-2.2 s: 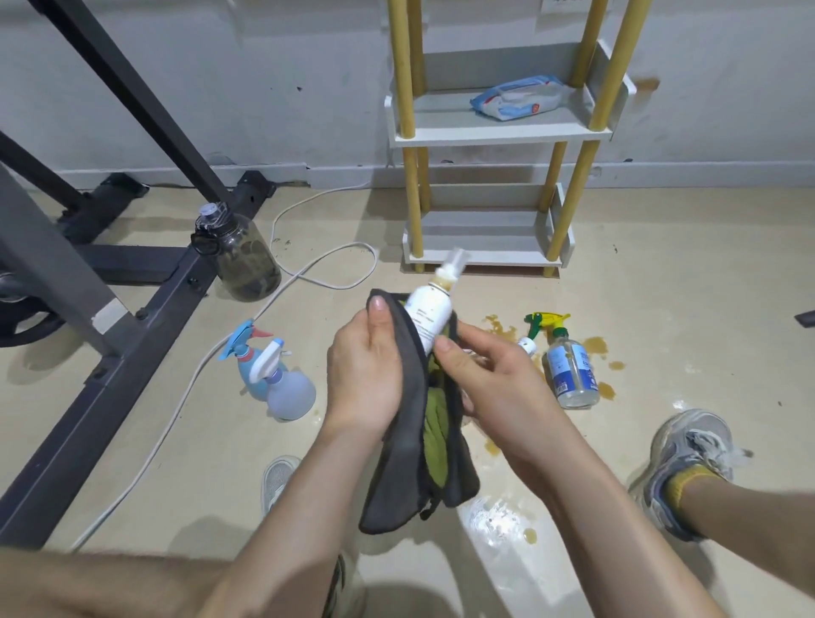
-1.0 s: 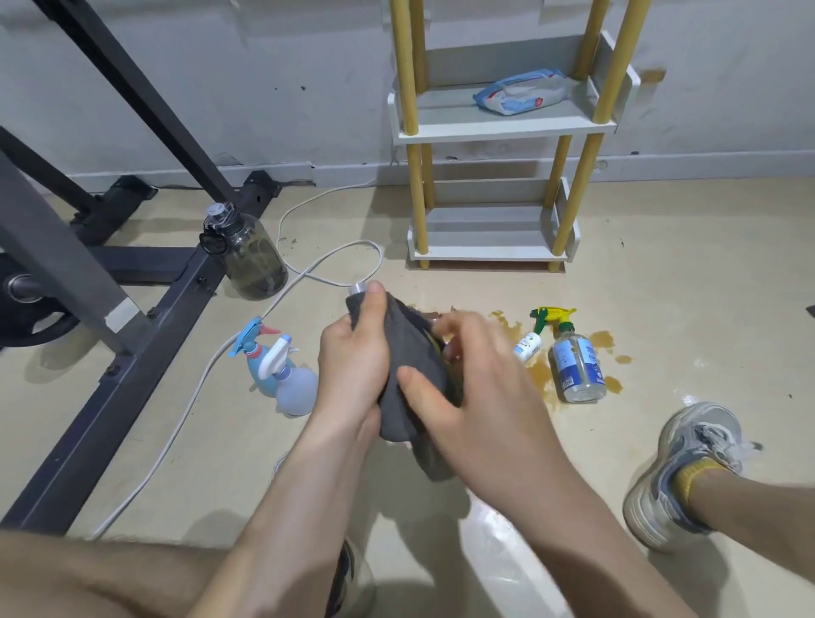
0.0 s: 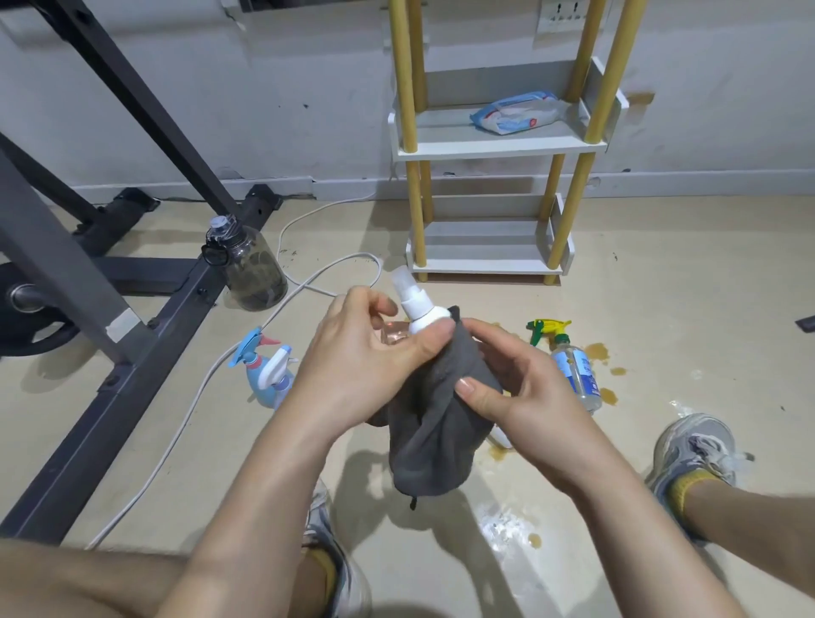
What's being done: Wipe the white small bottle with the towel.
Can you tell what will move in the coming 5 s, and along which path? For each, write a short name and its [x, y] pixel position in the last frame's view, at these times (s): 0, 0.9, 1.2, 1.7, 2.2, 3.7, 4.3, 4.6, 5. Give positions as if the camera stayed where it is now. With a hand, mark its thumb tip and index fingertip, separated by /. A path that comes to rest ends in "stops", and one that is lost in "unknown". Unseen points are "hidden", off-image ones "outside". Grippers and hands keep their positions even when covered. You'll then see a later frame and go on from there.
dark gray and green towel: [433, 414] [446, 456] [446, 460] [373, 426] [385, 419] [390, 430] [395, 456] [391, 455] [386, 444]
small white spray bottle: [428, 322] [415, 337] [413, 356] [317, 367] [335, 419] [341, 419] [350, 412] [359, 419] [366, 435]
left hand: [447, 315]/[403, 316] [395, 278]/[393, 326] [398, 311]/[410, 315] [294, 351]/[281, 371] [321, 420]/[307, 440] [342, 417]/[339, 427] [347, 421]/[341, 406] [368, 416]/[369, 412] [371, 452]/[355, 445]
right hand: [457, 384]/[446, 323] [400, 400]/[433, 336] [412, 388]/[414, 394] [343, 335]/[370, 375] [367, 394]/[383, 393] [352, 411]/[344, 407] [383, 407]/[373, 403] [384, 412]/[378, 418] [390, 393]/[385, 385]

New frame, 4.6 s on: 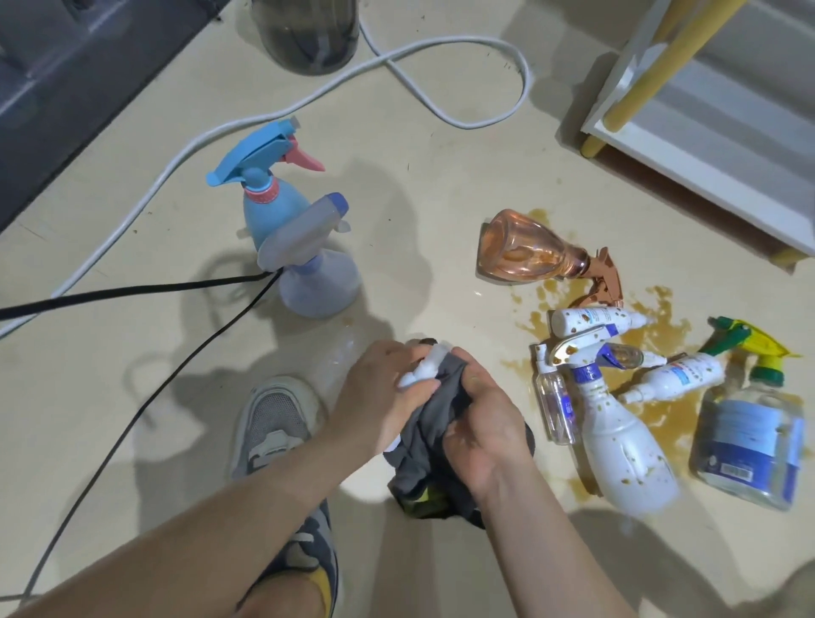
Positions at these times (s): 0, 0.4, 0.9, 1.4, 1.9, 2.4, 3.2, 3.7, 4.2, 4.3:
dark gray and green towel: [439, 440] [449, 442] [440, 449] [447, 449] [470, 427] [450, 451] [455, 471] [432, 456] [435, 463] [432, 464]
small white spray bottle: [418, 377] [410, 384] [400, 381] [404, 372] [394, 357] [392, 343] [446, 392] [410, 345] [405, 369] [403, 369]
left hand: [434, 379]/[438, 373] [410, 417]/[387, 390] [393, 398]/[376, 367] [379, 396]/[379, 374] [376, 369]/[380, 343] [387, 371]/[384, 387] [429, 387]/[433, 340] [388, 326]/[372, 369] [395, 357]/[367, 373] [387, 349]/[375, 350]
right hand: [455, 372]/[435, 365] [487, 361]/[480, 336] [437, 344]/[427, 339] [435, 345]/[426, 340] [416, 368]/[407, 343] [404, 392]/[411, 349] [464, 373]/[433, 365] [416, 432]/[412, 351] [407, 395]/[406, 339] [399, 394]/[410, 343]

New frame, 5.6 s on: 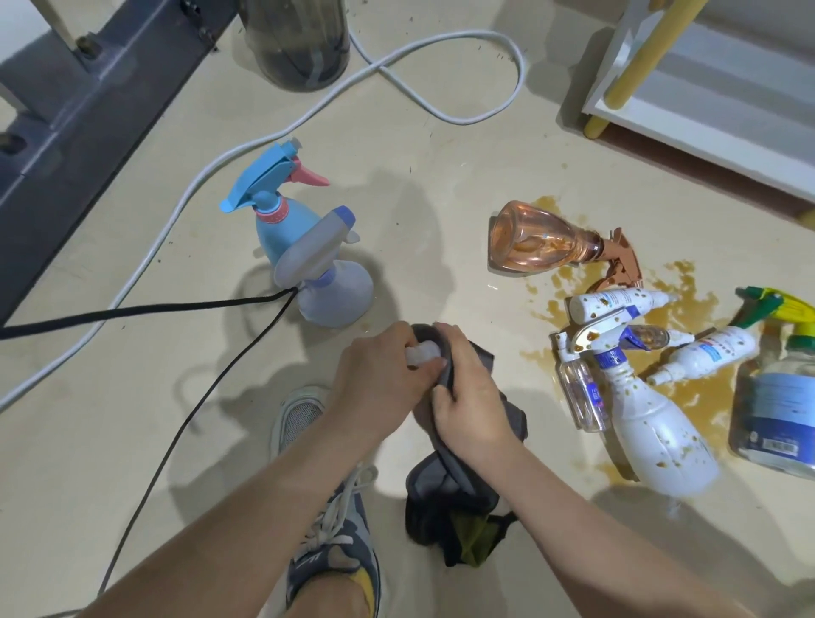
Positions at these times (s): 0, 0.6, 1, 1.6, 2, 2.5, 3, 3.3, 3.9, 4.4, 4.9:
dark gray and green towel: [458, 465] [483, 438] hidden hidden outside hidden hidden hidden [372, 519] [396, 445] [448, 428]
small white spray bottle: [427, 358] [489, 322] hidden hidden hidden hidden hidden hidden [336, 371] [249, 298] [272, 281]
left hand: [436, 353]/[412, 360] [519, 332]/[495, 315] unknown
right hand: [441, 389]/[428, 333] [539, 378]/[531, 305] unknown

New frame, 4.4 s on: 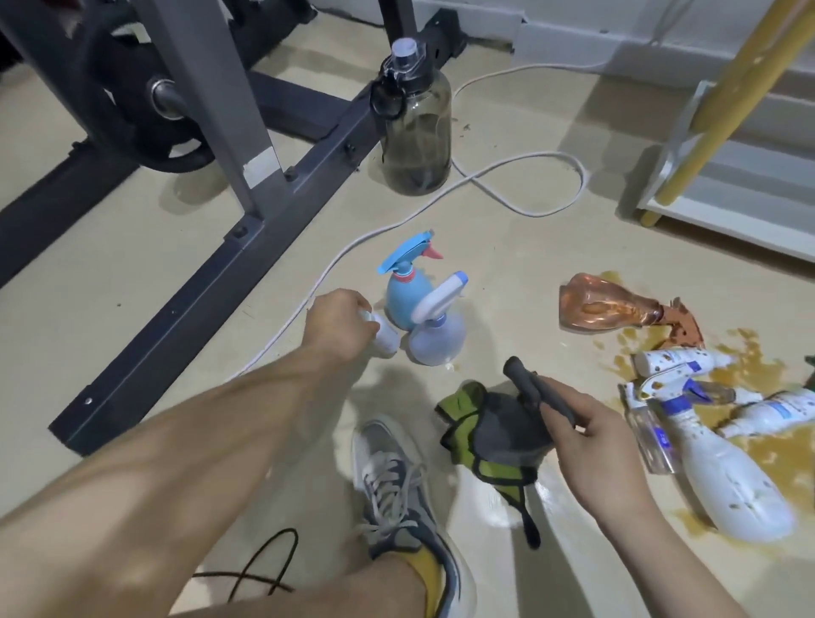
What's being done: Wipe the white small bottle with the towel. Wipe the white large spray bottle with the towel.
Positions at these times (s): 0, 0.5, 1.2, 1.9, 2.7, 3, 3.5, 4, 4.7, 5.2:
dark gray and green towel: [499, 431] [535, 430] hidden outside [752, 592] [738, 617] [725, 521] [512, 415] [543, 431] [559, 424]
large white spray bottle with blue collar: [723, 474] [723, 474] [723, 474] [723, 474] [706, 450] [736, 455] [566, 371] [488, 358] [531, 369] [556, 355]
left hand: [371, 324]/[369, 312] [384, 339]/[374, 307] unknown
right hand: [547, 406]/[526, 380] [594, 418]/[589, 426] unknown

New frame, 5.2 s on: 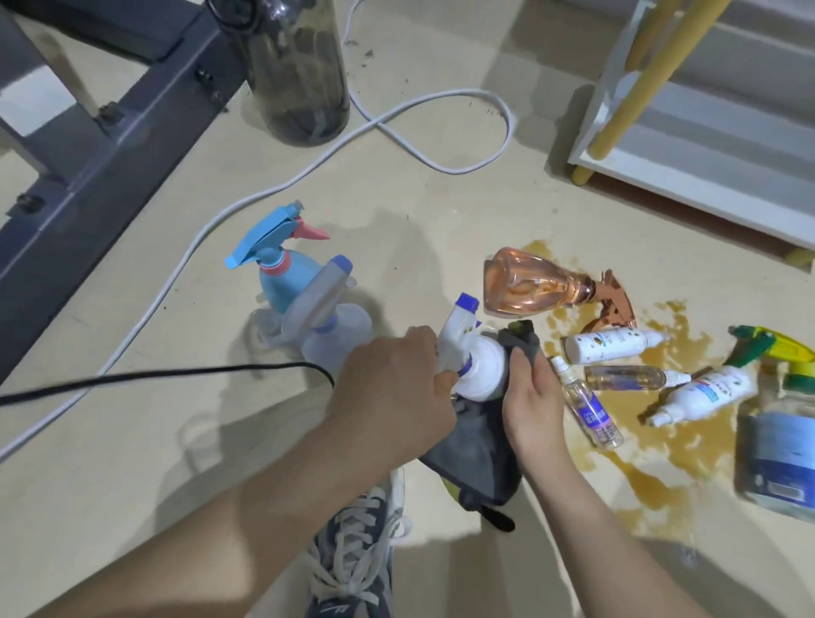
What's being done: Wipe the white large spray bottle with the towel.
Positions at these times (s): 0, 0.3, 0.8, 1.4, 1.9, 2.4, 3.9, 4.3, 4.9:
dark gray and green towel: [481, 440] [476, 430] [482, 433] [465, 398] [471, 443] [468, 438] [469, 428] [466, 429] [476, 444]
large white spray bottle with blue collar: [475, 363] [474, 352] [488, 371] [454, 350] [471, 378] [458, 385] [463, 362] [463, 395] [481, 367]
left hand: [450, 356]/[426, 360] [463, 341]/[433, 357] [447, 359]/[423, 373] [429, 338]/[411, 365] [427, 357]/[445, 332] [442, 399]/[446, 329] [459, 360]/[466, 352] [455, 388]/[492, 359] [476, 373]/[500, 342]
right hand: [521, 352]/[505, 346] [509, 345]/[498, 325] [525, 358]/[512, 350] [456, 375]/[446, 328] [502, 395]/[495, 352] [491, 369]/[472, 345] [500, 362]/[479, 369] [472, 362]/[444, 357] [483, 371]/[468, 336]

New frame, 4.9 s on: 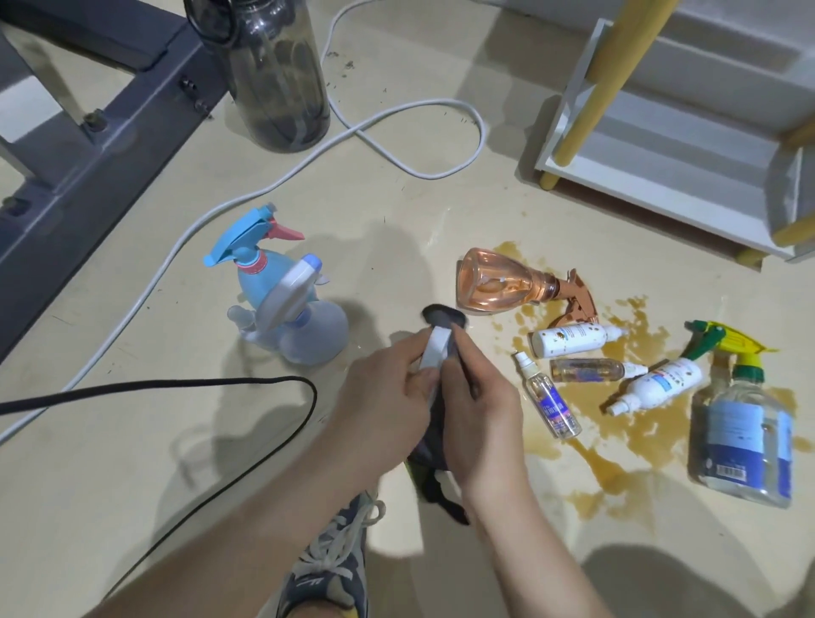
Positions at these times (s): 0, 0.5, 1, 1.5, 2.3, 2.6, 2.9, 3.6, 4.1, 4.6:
dark gray and green towel: [436, 427] [454, 424] [442, 409] [434, 376] [448, 404] [451, 384] [451, 380] [437, 407] [431, 413] [411, 415]
large white spray bottle with blue collar: [437, 354] [442, 367] [428, 336] hidden hidden [447, 315] [445, 323] [425, 358] [394, 380] [379, 364]
left hand: [433, 360]/[457, 332] [424, 409]/[469, 362] [437, 326]/[406, 346] [444, 288]/[437, 316] [456, 333]/[462, 328] [465, 314]/[460, 259] [463, 327]/[417, 277] [443, 361]/[438, 363] [395, 335]/[413, 356] [363, 333]/[380, 368]
right hand: [443, 360]/[429, 328] [478, 337]/[457, 312] [477, 356]/[469, 331] [417, 374]/[445, 313] [445, 374]/[471, 353] [477, 327]/[471, 291] [493, 300]/[487, 284] [449, 332]/[424, 313] [393, 353]/[416, 332] [377, 354]/[406, 337]

